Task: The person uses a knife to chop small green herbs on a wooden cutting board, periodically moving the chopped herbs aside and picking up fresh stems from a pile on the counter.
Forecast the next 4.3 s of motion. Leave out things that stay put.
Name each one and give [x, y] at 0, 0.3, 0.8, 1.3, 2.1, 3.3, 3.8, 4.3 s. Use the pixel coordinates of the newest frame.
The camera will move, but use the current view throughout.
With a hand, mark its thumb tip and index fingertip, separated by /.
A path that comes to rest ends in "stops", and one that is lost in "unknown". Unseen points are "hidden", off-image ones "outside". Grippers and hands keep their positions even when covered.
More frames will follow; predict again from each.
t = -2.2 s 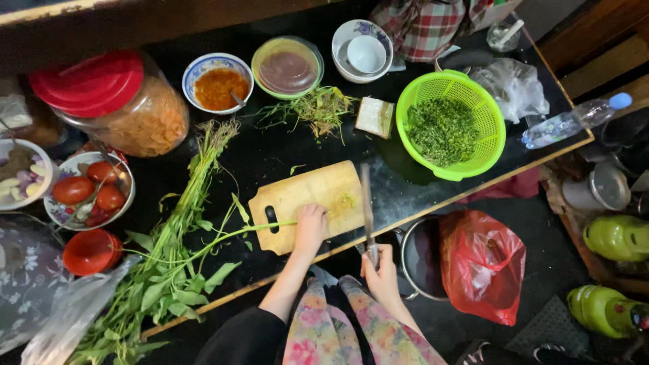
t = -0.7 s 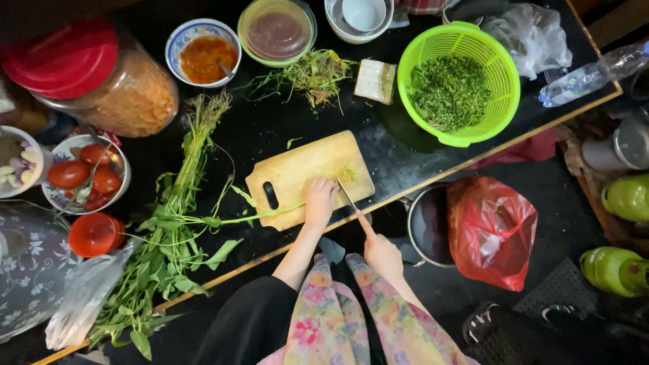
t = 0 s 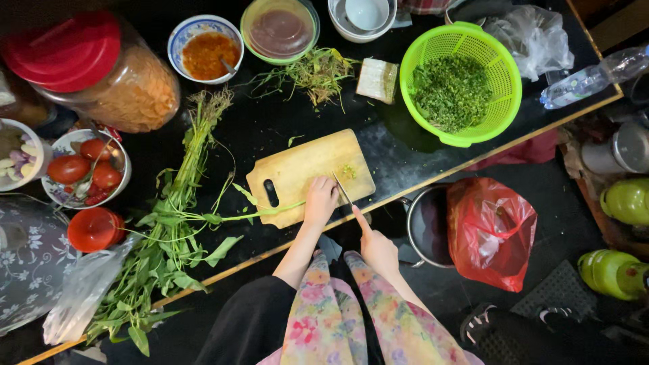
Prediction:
kitchen knife: [349, 201] [347, 199] [351, 201] [355, 212] [351, 200] [332, 182] [335, 198] [349, 209]
long leafy green stem: [243, 217] [242, 216] [240, 217] [237, 223] [241, 220] [239, 227] [239, 232] [228, 242]
left hand: [336, 189]/[334, 187] [337, 190]/[334, 189] [333, 188]/[331, 184] [321, 183]/[318, 178] [334, 185]/[333, 184] [330, 195]/[327, 194] [326, 191]/[323, 190] [318, 204]/[314, 201]
right hand: [364, 237]/[357, 207] [362, 225]/[353, 197] [368, 232]/[359, 204] [380, 244]/[369, 217] [369, 231]/[357, 203] [355, 206]/[343, 181] [359, 227]/[343, 199] [366, 233]/[355, 209]

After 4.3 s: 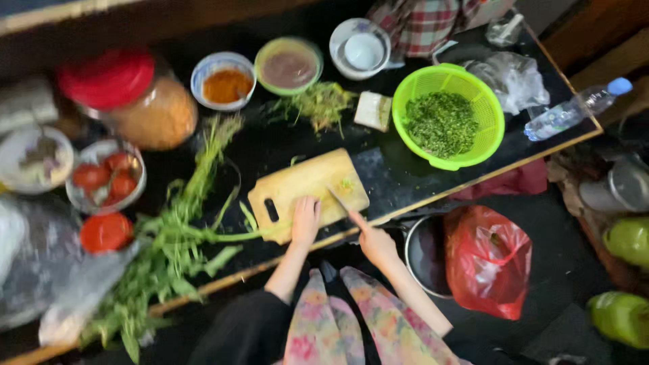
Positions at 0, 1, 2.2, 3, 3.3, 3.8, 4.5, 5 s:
kitchen knife: [348, 210] [351, 187] [364, 178] [335, 172] [341, 181] [342, 182] [344, 185] [338, 179]
long leafy green stem: [235, 237] [247, 259] [287, 260] [273, 245] [278, 244] [279, 253] [291, 262] [291, 267]
left hand: [320, 206]/[316, 204] [321, 208]/[317, 203] [337, 190]/[334, 184] [326, 181]/[322, 176] [330, 182]/[325, 177] [334, 190]/[331, 188] [338, 192]/[334, 193] [337, 199]/[333, 195]
right hand: [364, 233]/[354, 210] [371, 209]/[357, 180] [353, 178]/[346, 158] [363, 190]/[348, 173] [370, 202]/[351, 182] [367, 206]/[352, 182] [368, 205]/[355, 182] [360, 198]/[341, 178]

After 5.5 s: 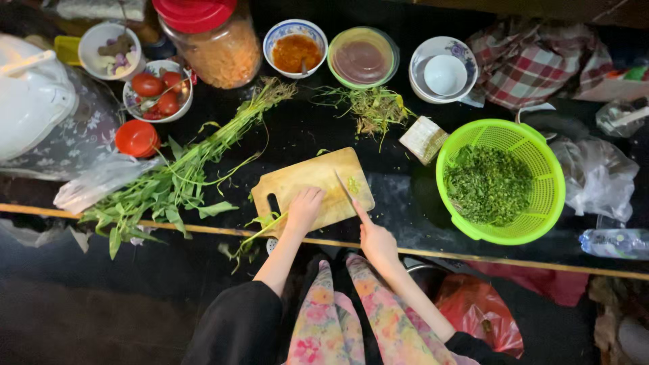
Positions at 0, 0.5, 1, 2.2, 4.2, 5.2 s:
kitchen knife: [348, 195] [338, 193] [340, 186] [331, 191] hidden [340, 221]
long leafy green stem: [257, 234] [249, 218] [258, 211] [254, 221] hidden [263, 194]
left hand: [319, 204]/[323, 193] [331, 192]/[330, 189] [329, 194]/[329, 189] [324, 192]/[324, 190] [266, 129]/[267, 122] [305, 202]/[316, 193]
right hand: [363, 227]/[359, 199] [342, 232]/[345, 202] [343, 215]/[349, 188] [341, 228]/[338, 196] unknown

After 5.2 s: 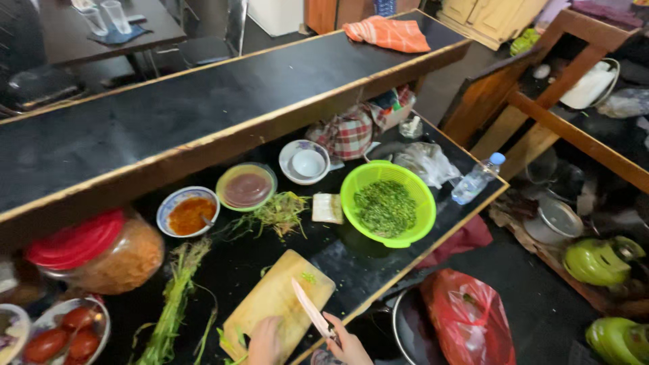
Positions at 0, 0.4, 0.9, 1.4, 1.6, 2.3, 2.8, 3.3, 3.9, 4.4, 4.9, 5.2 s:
kitchen knife: [317, 317] [325, 314] [317, 310] [318, 313] [309, 308] [300, 300] [302, 305] [309, 312] [304, 312] [292, 307] [304, 311] [288, 306]
long leafy green stem: [235, 357] outside [213, 356] [211, 353] [214, 354] [215, 357] [211, 356] [215, 363] [213, 361] stops
left hand: [277, 328]/[281, 312] [283, 322]/[281, 317] [301, 311]/[298, 309] [303, 307]/[300, 306] [302, 308]/[299, 307] [302, 309]/[299, 307] [298, 310]/[296, 310] [298, 313]/[295, 312] [297, 316]/[294, 313] stops
right hand: [328, 337]/[328, 311] [345, 344]/[337, 314] [341, 337]/[325, 309] [344, 344]/[326, 315] [338, 335]/[315, 308] [331, 325]/[309, 301] [330, 332]/[310, 308] [335, 344]/[317, 315] [327, 339]/[309, 311] [324, 329]/[299, 308] [329, 336]/[312, 309] [320, 331]/[299, 309]

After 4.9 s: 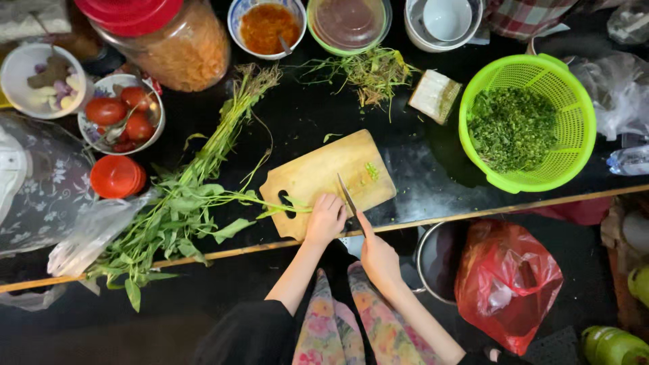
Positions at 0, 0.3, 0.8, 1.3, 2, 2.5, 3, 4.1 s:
kitchen knife: [353, 205] [339, 191] [355, 202] [354, 192] [352, 210] [356, 192] [337, 190] [333, 193]
left hand: [345, 206]/[342, 204] [344, 209]/[341, 207] [346, 209]/[342, 207] [343, 209]/[340, 208] [342, 210]/[338, 208] [341, 209]/[339, 206] [341, 212]/[339, 207] [333, 216]/[331, 214]
right hand: [366, 240]/[362, 209] [358, 229]/[349, 200] [369, 241]/[364, 210] [362, 224]/[360, 194] [368, 249]/[361, 217] [363, 224]/[361, 192] [356, 220]/[345, 190] [354, 221]/[340, 193]

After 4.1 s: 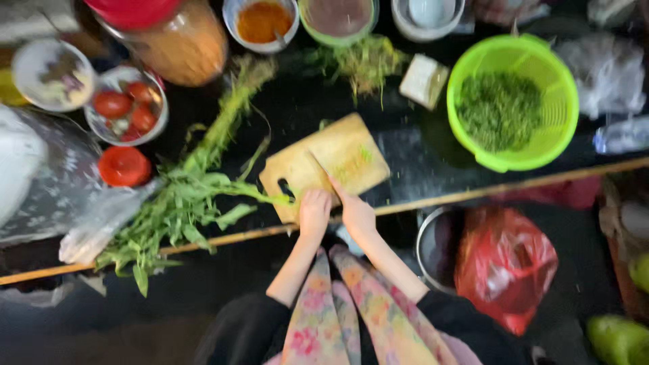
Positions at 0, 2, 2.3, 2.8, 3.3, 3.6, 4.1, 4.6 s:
kitchen knife: [330, 177] [382, 137] [385, 155] [370, 157] [344, 179] [351, 172] [336, 187] [328, 177]
long leafy green stem: [248, 193] outside [225, 254] [236, 240] [241, 242] [249, 241] [251, 240] [256, 240]
left hand: [330, 199]/[328, 197] [204, 231]/[196, 230] [310, 179]/[308, 176] [316, 181]/[313, 181] [320, 185]/[319, 185] [324, 181]/[322, 183] [332, 188]/[329, 189] [332, 191]/[328, 191]
right hand: [351, 204]/[337, 177] [380, 167]/[380, 129] [384, 179]/[388, 139] [381, 183]/[379, 151] [359, 195]/[352, 169] [360, 196]/[355, 168] [365, 209]/[347, 187] [354, 196]/[334, 174]

